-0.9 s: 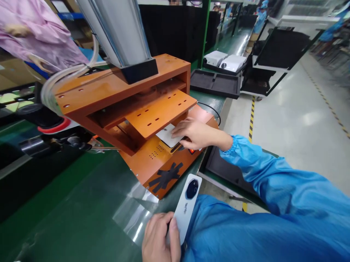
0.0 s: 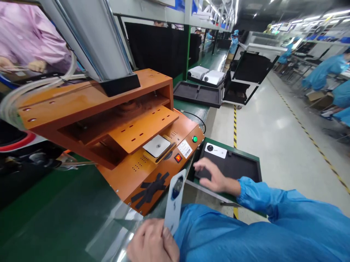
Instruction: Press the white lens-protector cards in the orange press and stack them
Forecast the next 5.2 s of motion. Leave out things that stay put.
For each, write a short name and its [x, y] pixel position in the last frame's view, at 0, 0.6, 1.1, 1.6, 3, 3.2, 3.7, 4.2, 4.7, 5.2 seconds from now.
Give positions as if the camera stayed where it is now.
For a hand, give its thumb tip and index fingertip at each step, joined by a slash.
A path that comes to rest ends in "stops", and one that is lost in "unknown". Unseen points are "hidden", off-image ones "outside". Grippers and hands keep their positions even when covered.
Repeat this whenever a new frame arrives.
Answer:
white phone back cover with black lens: [175, 202] [212, 150] stops
small clear film strip: hidden hidden [104, 254] outside hidden hidden outside outside stops
left hand: [165, 222]/[168, 218] [195, 234]/[197, 221] outside/[101, 254] [106, 261]/[102, 255] outside outside unknown
right hand: [197, 184]/[192, 166] [212, 151]/[214, 148] [189, 206]/[185, 208] [98, 261]/[89, 261] [145, 247]/outside [148, 250]/outside outside outside outside outside

